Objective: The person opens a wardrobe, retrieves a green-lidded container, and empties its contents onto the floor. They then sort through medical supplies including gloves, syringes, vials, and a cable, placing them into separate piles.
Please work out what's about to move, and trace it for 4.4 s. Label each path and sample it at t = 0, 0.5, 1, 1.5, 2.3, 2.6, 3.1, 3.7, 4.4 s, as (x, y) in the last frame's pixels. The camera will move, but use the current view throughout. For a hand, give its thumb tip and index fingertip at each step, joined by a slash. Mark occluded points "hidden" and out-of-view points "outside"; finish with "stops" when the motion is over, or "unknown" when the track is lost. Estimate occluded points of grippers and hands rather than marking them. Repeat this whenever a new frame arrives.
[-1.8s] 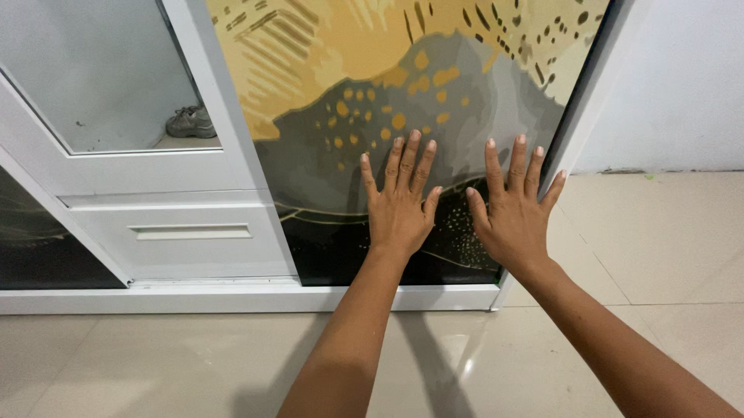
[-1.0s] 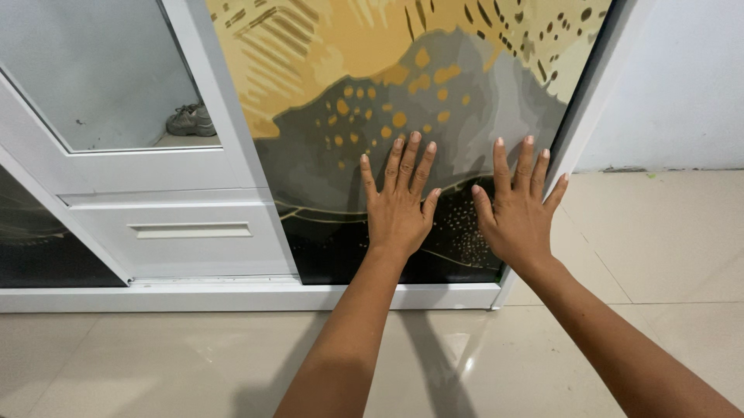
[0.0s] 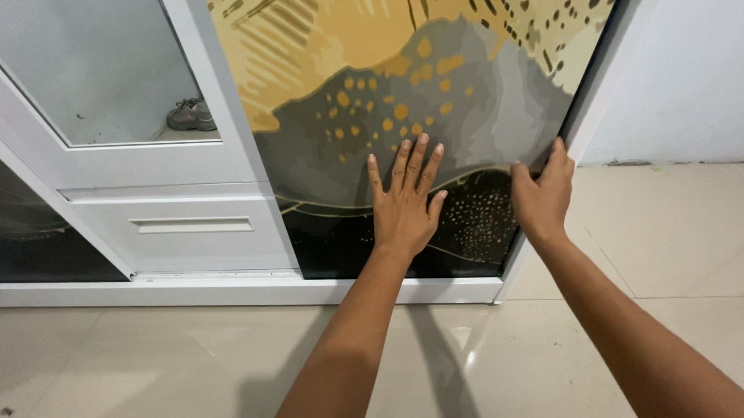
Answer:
patterned sliding wardrobe door: (401, 114) (376, 114) (380, 112) (372, 120) (390, 127) (368, 130) (374, 125) (349, 135) (385, 137)
left hand: (445, 192)/(440, 147) (455, 204)/(460, 163) (399, 194)/(375, 143) (412, 184)/(375, 140) (284, 178)/(256, 187) (266, 176)/(241, 187) (273, 172)/(252, 182) (259, 189)/(203, 198) (480, 209)/(413, 153)
right hand: (518, 164)/(561, 137) (506, 160)/(532, 138) (506, 152)/(519, 165) (500, 155)/(514, 160) (518, 160)/(525, 171) (503, 160)/(511, 161) (513, 157)/(518, 156) (514, 179)/(521, 167) (494, 231)/(516, 184)

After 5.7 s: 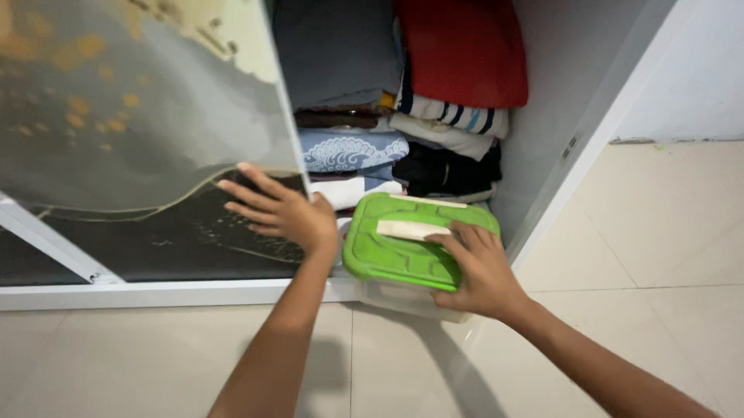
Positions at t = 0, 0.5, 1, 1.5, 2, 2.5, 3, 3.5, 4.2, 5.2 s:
patterned sliding wardrobe door: (99, 124) (30, 120) (95, 133) (5, 169) (4, 147) stops
clear plastic container: (416, 284) (336, 387) (237, 391) outside (219, 405) (233, 411) (244, 413) outside (240, 359) (267, 399)
green lid with white handle: (418, 238) (344, 345) (245, 348) (226, 371) (228, 355) (236, 376) (244, 382) (227, 393) outside (321, 343)
left hand: (315, 193)/(237, 170) (321, 185)/(236, 161) (336, 242)/(294, 180) (199, 230)/(84, 191) (231, 314)/(195, 232) (255, 369)/(261, 332) outside/(262, 339) outside/(260, 322) (216, 314)/(222, 295) (207, 370)/(210, 363)
right hand: (438, 295)/(430, 239) (363, 404)/(338, 344) (274, 403)/(258, 331) (275, 306)/(282, 251) (229, 405)/(253, 332) (250, 396)/(283, 378) (309, 343)/(319, 354) (293, 365)/(315, 374) outside/(125, 410) (366, 407)/(339, 357)

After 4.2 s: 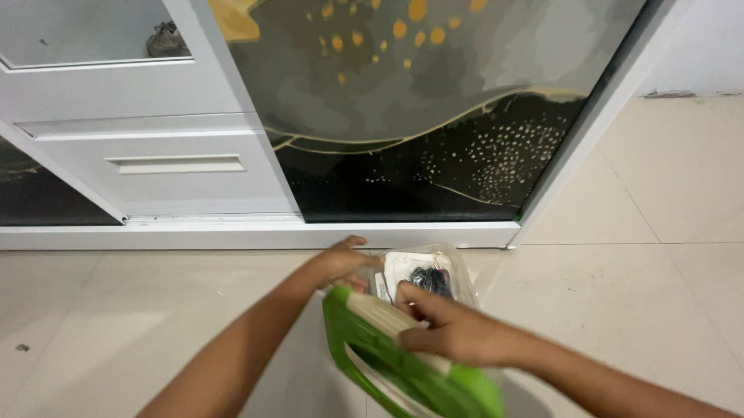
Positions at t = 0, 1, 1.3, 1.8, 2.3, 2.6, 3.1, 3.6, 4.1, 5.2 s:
clear plastic container: (421, 296) (446, 332) (431, 326) (420, 295) (419, 287) (421, 294) stops
green lid with white handle: (407, 363) (543, 268) (554, 280) (547, 298) (547, 304) stops
clear plastic bag: (435, 282) (435, 282) (435, 282) (435, 282) (418, 277) (395, 254) (448, 266) (450, 239) (461, 208) (427, 266)
long loose black RCA cable: (428, 282) (428, 282) (428, 282) (428, 282) (428, 282) (375, 265) (425, 281) (429, 263) (413, 187) (557, 185)
tightly bundled black RCA cable: hidden (449, 292) (449, 292) (449, 292) (449, 292) (408, 244) (457, 285) (454, 266) (444, 228) (413, 280)
left hand: (385, 256)/(366, 243) (372, 312)/(363, 307) (369, 337)/(364, 329) (367, 305)/(358, 296) (369, 306)/(353, 288) (369, 273)/(355, 233) (463, 207)/(438, 215) (456, 205)/(439, 208) (411, 188)/(368, 155) (385, 258)/(393, 261)
right hand: (394, 344)/(402, 330) (560, 330)/(525, 288) (572, 348)/(546, 304) (564, 354)/(524, 324) (466, 287)/(451, 283) (449, 222)/(445, 226) (464, 212)/(440, 208) (452, 243)/(442, 242) (474, 225)/(459, 183) (575, 169)/(562, 180)

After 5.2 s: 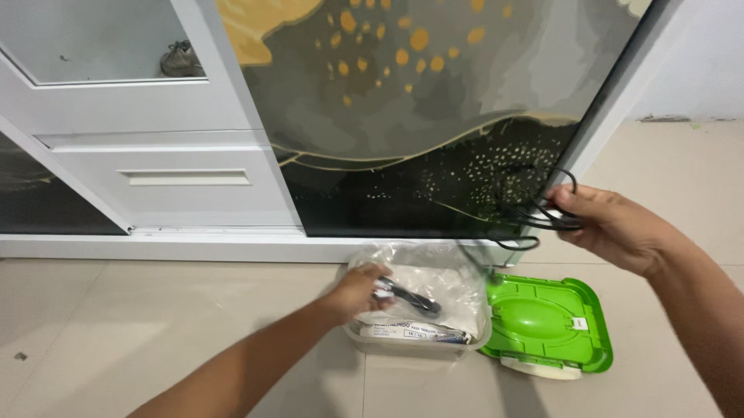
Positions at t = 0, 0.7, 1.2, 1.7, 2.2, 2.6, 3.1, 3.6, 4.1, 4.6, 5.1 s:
long loose black RCA cable: (535, 211) (451, 225) (451, 217) (488, 256) hidden (402, 250) (486, 215) (444, 178) (424, 183) (474, 226) (512, 243)
left hand: (380, 273)/(388, 276) (440, 209)/(445, 206) (430, 208)/(434, 200) (425, 262)/(465, 248) (476, 201)/(480, 175) (383, 205)/(366, 224) (473, 104)/(500, 108) (413, 77)/(386, 66) (309, 132)/(291, 142) (380, 208)/(374, 173) (464, 212)/(448, 203)
right hand: (563, 192)/(551, 201) (493, 210)/(485, 202) (501, 222)/(479, 205) (503, 203)/(486, 192) (509, 151)/(493, 142) (666, 148)/(666, 131) (481, 187)/(458, 192) (465, 206)/(464, 236) (496, 201)/(501, 228) (501, 196)/(489, 219) (474, 192)/(458, 218)

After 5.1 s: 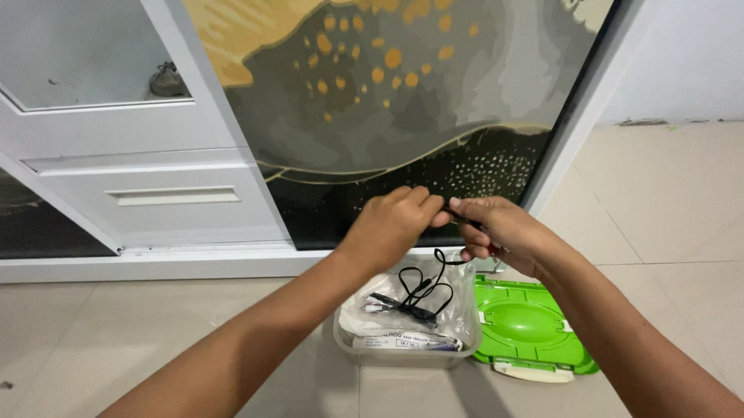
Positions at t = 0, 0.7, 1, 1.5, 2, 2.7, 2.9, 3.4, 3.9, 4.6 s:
long loose black RCA cable: (448, 238) (401, 206) (373, 261) (451, 247) (391, 269) (392, 271) (389, 268) (444, 198) (424, 81) (394, 212)
left hand: (447, 218)/(432, 210) (279, 179)/(273, 179) (249, 203)/(249, 209) (434, 221)/(437, 218) (311, 202)/(300, 210) (249, 238)/(246, 239) (256, 248)/(253, 244) (427, 204)/(430, 218) (333, 86)/(336, 125) (309, 143)/(302, 166)
right hand: (456, 199)/(443, 225) (493, 210)/(493, 232) (501, 212)/(508, 237) (455, 208)/(456, 236) (496, 196)/(508, 223) (514, 204)/(514, 229) (515, 203)/(515, 224) (545, 130)/(548, 146) (476, 209)/(472, 207) (475, 262)/(492, 283)

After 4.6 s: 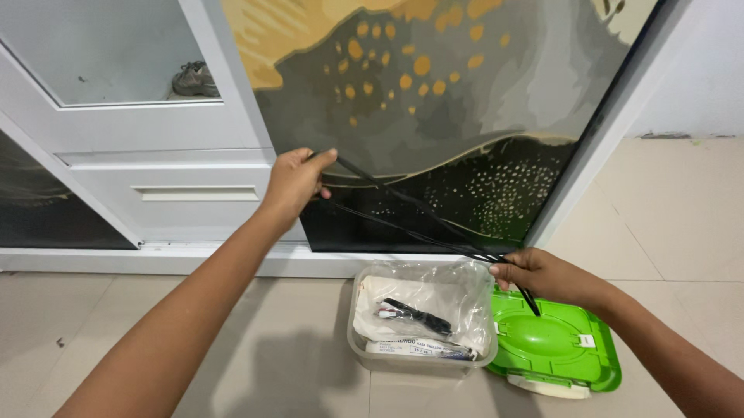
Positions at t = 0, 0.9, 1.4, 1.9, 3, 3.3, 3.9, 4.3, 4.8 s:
clear plastic bag: (434, 304) (434, 304) (434, 304) (434, 304) (434, 296) (451, 287) (463, 310) (451, 300) (477, 293)
long loose black RCA cable: (413, 218) (464, 223) (449, 205) (458, 241) (543, 259) (500, 298) (491, 331) (491, 319) (523, 312)
tightly bundled black RCA cable: (417, 316) (417, 316) (417, 316) (417, 316) (417, 316) (404, 303) (462, 337) (443, 299) (474, 289)
left hand: (331, 149)/(323, 171) (475, 221)/(465, 240) (423, 160)/(417, 187) (449, 145)/(457, 165) (487, 325)/(457, 291) (463, 304)/(453, 303) (471, 316)/(473, 309) (401, 330)/(419, 277) (422, 295)/(419, 251)
right hand: (494, 271)/(510, 293) (511, 206)/(526, 222) (477, 236)/(478, 222) (425, 269)/(437, 251) (522, 243)/(521, 253) (478, 304)/(477, 299) (460, 335)/(451, 312) (458, 320)/(461, 315) (490, 302)/(477, 309)

